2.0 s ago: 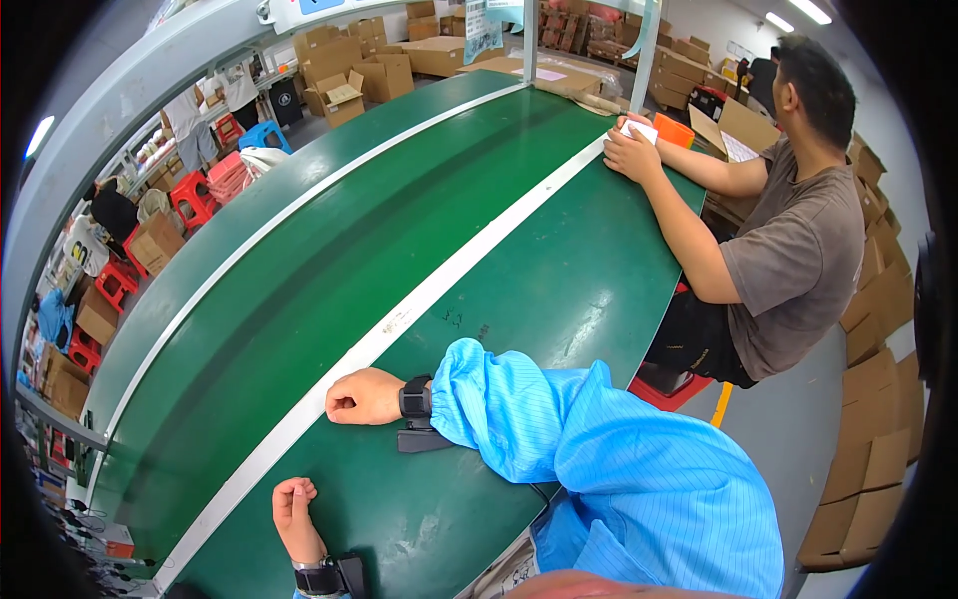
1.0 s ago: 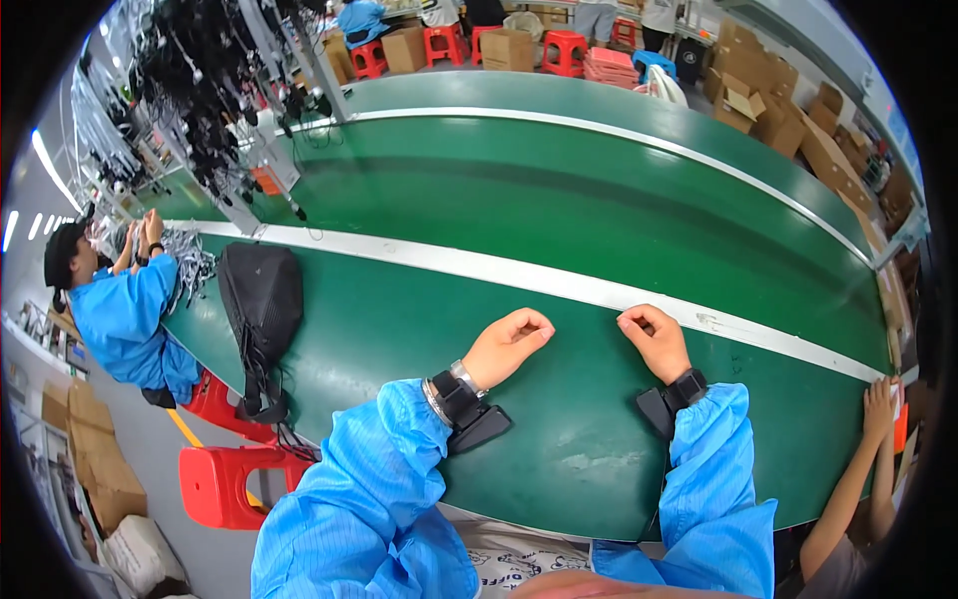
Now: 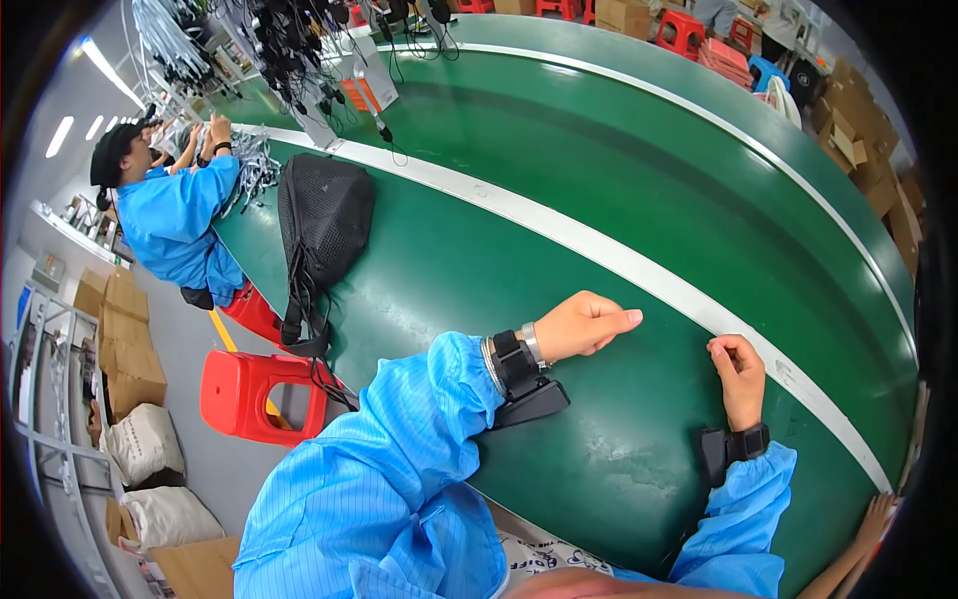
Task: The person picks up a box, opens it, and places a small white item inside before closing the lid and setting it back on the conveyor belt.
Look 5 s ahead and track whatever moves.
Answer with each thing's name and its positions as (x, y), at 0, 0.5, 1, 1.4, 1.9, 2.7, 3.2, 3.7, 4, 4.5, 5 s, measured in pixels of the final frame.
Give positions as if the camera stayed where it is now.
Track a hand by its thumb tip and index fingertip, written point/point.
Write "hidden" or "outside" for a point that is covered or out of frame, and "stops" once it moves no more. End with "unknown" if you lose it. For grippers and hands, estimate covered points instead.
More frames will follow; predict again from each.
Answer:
orange and white box: (365, 85) (365, 85) (365, 85) (365, 85) (365, 85) (365, 85) (365, 85) (365, 85) (407, 94) (514, 88) (722, 463)
left hand: (635, 314)/(597, 341) (635, 334)/(582, 343) (581, 320)/(541, 337) (574, 307)/(528, 330) (493, 240)/(465, 273) (479, 233)/(460, 265) (560, 261)/(556, 258) (440, 121)/(399, 115) (417, 97)/(366, 98) (519, 125)/(471, 83) (666, 478)/(694, 368)
right hand: (715, 348)/(715, 347) (716, 356)/(715, 356) (684, 350)/(684, 349) (675, 343)/(686, 367) (676, 331)/(685, 361) (674, 333)/(679, 357) (684, 343)/(685, 353) (702, 363)/(703, 374) (716, 372)/(716, 385) (713, 371)/(711, 382) (680, 475)/(742, 403)

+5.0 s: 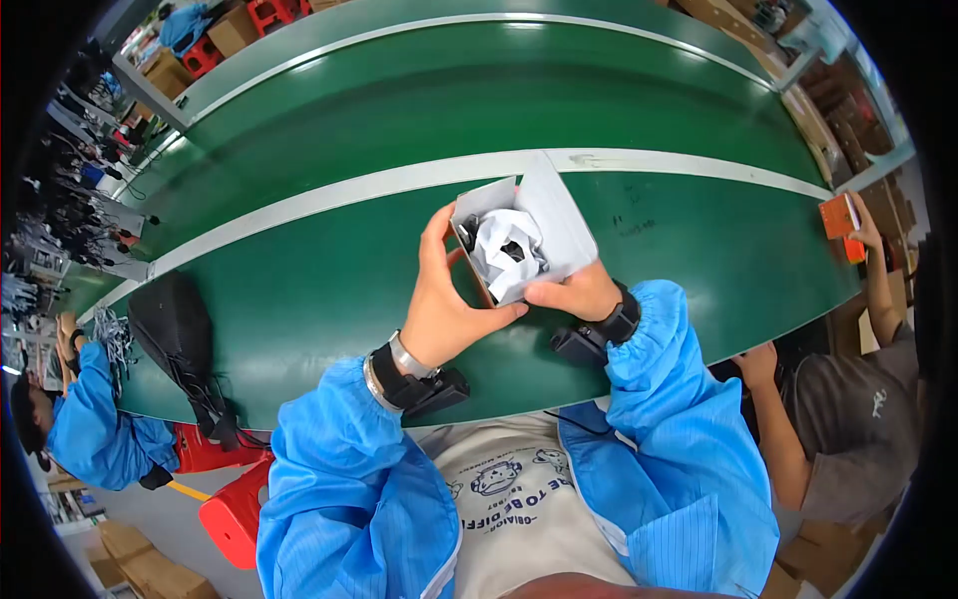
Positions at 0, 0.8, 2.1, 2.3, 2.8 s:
orange and white box: (509, 247) (515, 272) (522, 259) (714, 210) (721, 211)
left hand: (521, 305)/(457, 206) (532, 306)/(490, 219) (522, 306)/(472, 219) (483, 268)/(437, 211) (455, 246)/(437, 211)
right hand: (521, 292)/(526, 197) (523, 301)/(537, 244) (539, 278)/(538, 245) (713, 209)/(726, 198) (720, 214)/(737, 202)

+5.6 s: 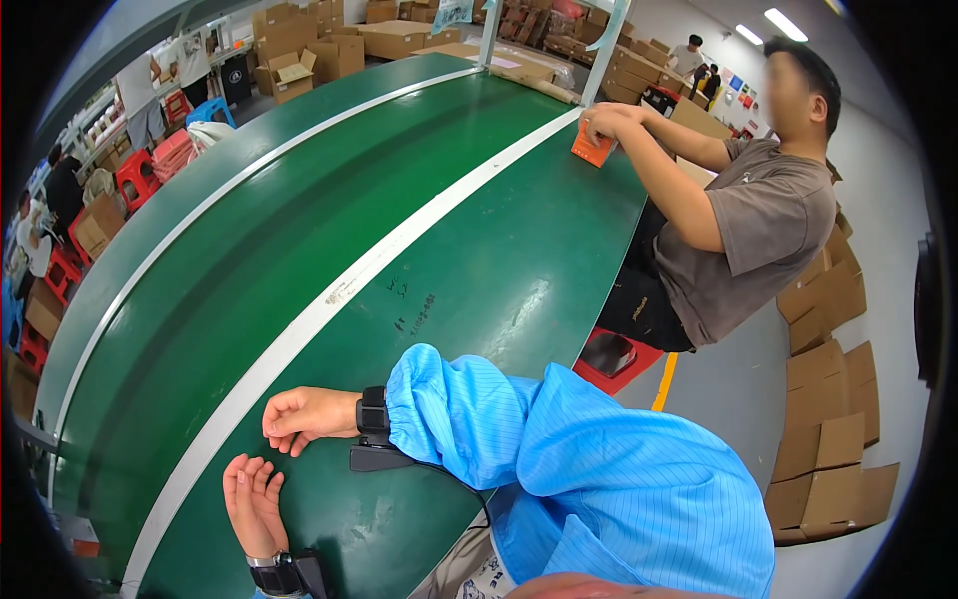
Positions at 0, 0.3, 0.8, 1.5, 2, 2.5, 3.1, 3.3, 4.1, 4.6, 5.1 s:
orange and white box: hidden hidden hidden hidden (84, 527) (85, 517) (264, 587) outside outside outside outside
right hand: (271, 430)/(271, 434) (274, 425)/(274, 431) (288, 410)/(284, 418) (292, 401)/(290, 409) (299, 402)/(298, 410) (292, 412)/(292, 420) (339, 505)/(283, 410) (362, 530)/(311, 458) (348, 491)/(327, 470) (345, 506)/(319, 483) (359, 503)/(321, 496)

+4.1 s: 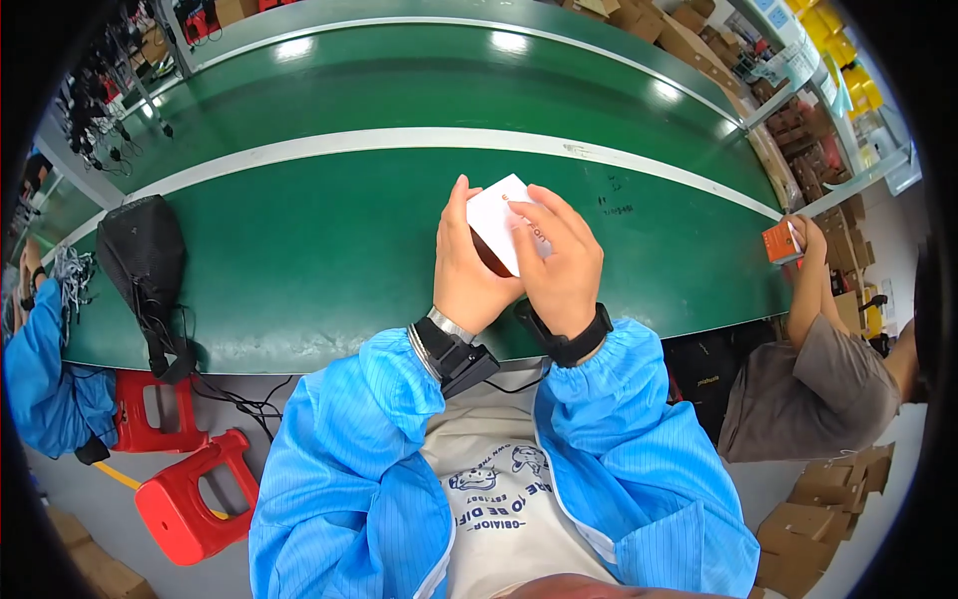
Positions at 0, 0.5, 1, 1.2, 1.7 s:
orange and white box: (506, 229) (501, 224) (502, 214) (568, 198) (714, 221)
left hand: (532, 257)/(462, 182) (527, 255)/(459, 183) (521, 252)/(467, 186) (495, 244)/(435, 171) (338, 157)/(325, 150)
right hand: (516, 233)/(523, 204) (500, 240)/(509, 206) (510, 250)/(499, 215) (596, 202)/(594, 175) (718, 211)/(731, 193)

